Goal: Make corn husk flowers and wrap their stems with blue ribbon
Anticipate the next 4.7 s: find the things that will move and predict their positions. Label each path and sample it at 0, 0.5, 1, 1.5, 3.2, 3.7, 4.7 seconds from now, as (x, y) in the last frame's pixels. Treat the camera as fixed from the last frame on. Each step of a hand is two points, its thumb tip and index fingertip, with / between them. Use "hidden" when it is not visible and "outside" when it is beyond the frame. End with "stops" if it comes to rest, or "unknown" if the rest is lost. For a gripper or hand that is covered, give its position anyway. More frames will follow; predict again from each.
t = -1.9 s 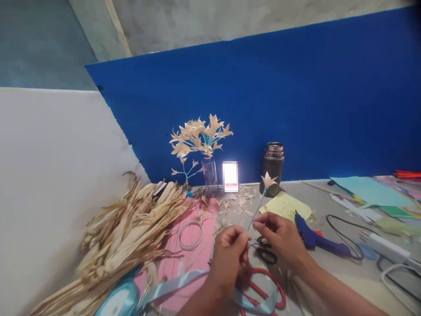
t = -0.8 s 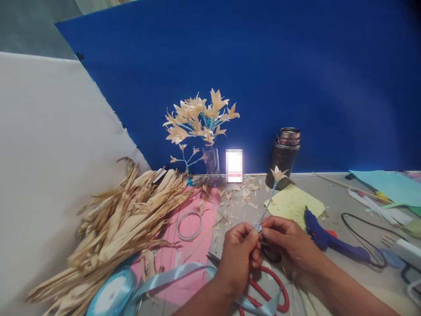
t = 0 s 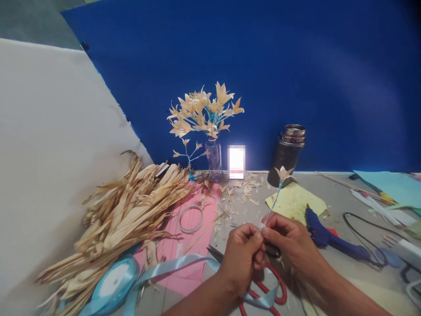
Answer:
corn husk flower with blue ribbon-wrapped stem: (276, 197) (277, 195) (276, 199) (263, 223) (232, 216) (223, 210) (221, 204)
left hand: (265, 231)/(259, 242) (267, 236)/(266, 249) (249, 223)/(247, 231) (253, 227)/(251, 236) (250, 223)/(248, 230) (242, 215)/(241, 221) (239, 216)/(246, 229)
right hand: (260, 226)/(268, 239) (263, 226)/(270, 238) (268, 224)/(273, 235) (276, 219)/(272, 224) (260, 234)/(257, 234) (258, 235)/(257, 233) (260, 230)/(260, 239)

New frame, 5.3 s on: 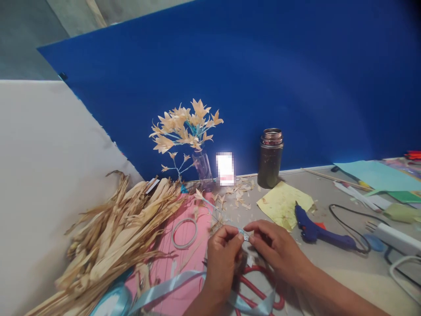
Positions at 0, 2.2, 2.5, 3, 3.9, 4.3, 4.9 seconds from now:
corn husk flower with blue ribbon-wrapped stem: (217, 211) (206, 196) (237, 190) (243, 194) (247, 196) (247, 198) (242, 197)
blue hot glue gun: (318, 233) hidden (317, 225) (327, 222) (315, 223) (311, 223) (293, 205)
left hand: (246, 233)/(239, 238) (239, 201)/(238, 204) (263, 196)/(259, 198) (266, 197)/(260, 200) (269, 198)/(270, 206) (268, 200)/(269, 207) (261, 202)/(261, 207)

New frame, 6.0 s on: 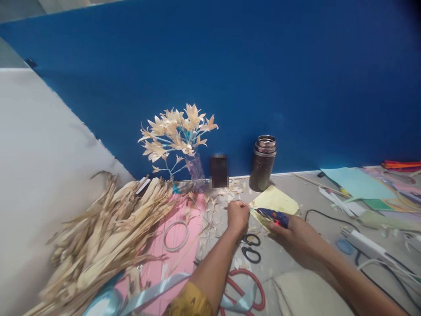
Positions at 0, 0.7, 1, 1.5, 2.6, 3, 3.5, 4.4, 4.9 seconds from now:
corn husk flower with blue ribbon-wrapped stem: (230, 204) (231, 204) (231, 204) (231, 204) (231, 204) (231, 204) (231, 200) (247, 199) (254, 204)
blue hot glue gun: (275, 218) (271, 217) (271, 217) (271, 218) (272, 216) (273, 215) (292, 212) (293, 232) (293, 232)
left hand: (248, 209)/(253, 211) (248, 209)/(252, 211) (247, 210)/(252, 213) (247, 210)/(252, 212) (248, 210)/(252, 212) (248, 210)/(253, 212) (247, 202)/(245, 208) (271, 203)/(265, 206) (274, 211)/(277, 217)
right hand: (270, 224)/(274, 228) (267, 224)/(273, 230) (268, 223)/(274, 230) (267, 225)/(274, 231) (268, 223)/(277, 232) (268, 221)/(280, 233) (289, 217)/(294, 222) (284, 216)/(275, 211) (284, 213)/(285, 222)

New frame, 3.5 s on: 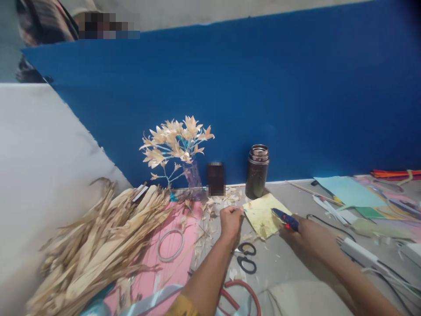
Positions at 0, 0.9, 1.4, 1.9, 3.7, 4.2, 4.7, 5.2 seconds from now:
corn husk flower with blue ribbon-wrapped stem: (228, 208) (242, 205) (249, 211) (261, 227) (260, 217) (257, 208) (259, 209) (249, 207)
blue hot glue gun: (287, 220) (299, 249) stops
left hand: (243, 210)/(241, 216) (264, 209)/(259, 213) (268, 218)/(271, 224) (275, 229)/(284, 236) (270, 234)/(277, 235) (278, 233)/(275, 233) (279, 234)/(277, 234) (275, 224)/(271, 228)
right hand: (285, 226)/(290, 230) (276, 222)/(269, 218) (278, 220)/(279, 230) (289, 225)/(288, 236) (277, 228)/(281, 237) (286, 221)/(287, 231) (278, 233)/(287, 246) (289, 220)/(291, 230)

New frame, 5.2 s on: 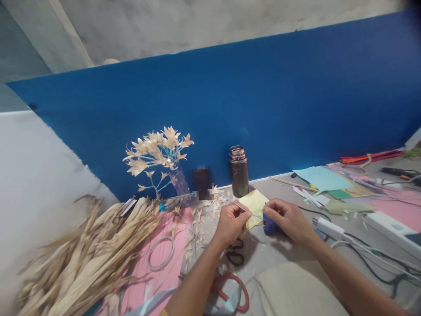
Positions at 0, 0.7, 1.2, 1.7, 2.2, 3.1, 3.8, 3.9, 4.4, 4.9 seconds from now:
corn husk flower with blue ribbon-wrapped stem: (230, 201) (234, 198) (237, 191) (240, 196) (247, 207) (242, 205) (223, 227) (223, 229) (222, 219) (230, 213)
left hand: (252, 212)/(250, 216) (248, 207)/(244, 218) (252, 208)/(252, 217) (219, 220)/(223, 233) (248, 256)/(248, 270) (243, 254)/(243, 268) (240, 246)/(241, 246) (240, 246)/(240, 247) (241, 244)/(238, 252) (245, 247)/(241, 248)
right hand: (265, 207)/(268, 216) (257, 220)/(261, 226) (256, 219)/(258, 227) (255, 221)/(256, 227) (255, 224)/(255, 229) (250, 233)/(253, 239) (245, 248)/(249, 255) (245, 250)/(249, 257) (247, 261)/(247, 265) (242, 257)/(247, 262)

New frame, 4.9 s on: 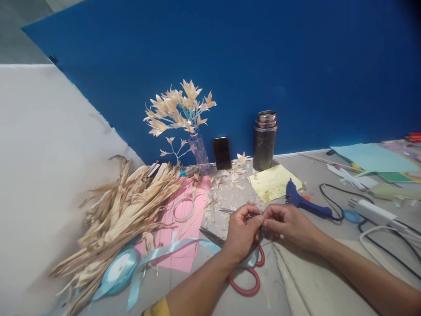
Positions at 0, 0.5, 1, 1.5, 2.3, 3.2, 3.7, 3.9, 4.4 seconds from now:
corn husk flower with blue ribbon-wrapped stem: (250, 183) (211, 171) (196, 181) (200, 188) stops
corn husk flower with bare wire stem: hidden hidden hidden hidden hidden hidden (248, 163) (265, 182) (270, 175)
left hand: (267, 215)/(260, 216) (224, 196)/(222, 203) (203, 205)/(201, 205) (214, 212)/(212, 216) (223, 213)/(221, 207) (212, 211)/(213, 212) (215, 205)/(214, 205) (220, 199)/(218, 200) (215, 198)/(219, 199)
right hand: (262, 224)/(266, 228) (263, 221)/(269, 229) (267, 199)/(280, 220) (253, 207)/(265, 221) (255, 205)/(263, 218) unknown

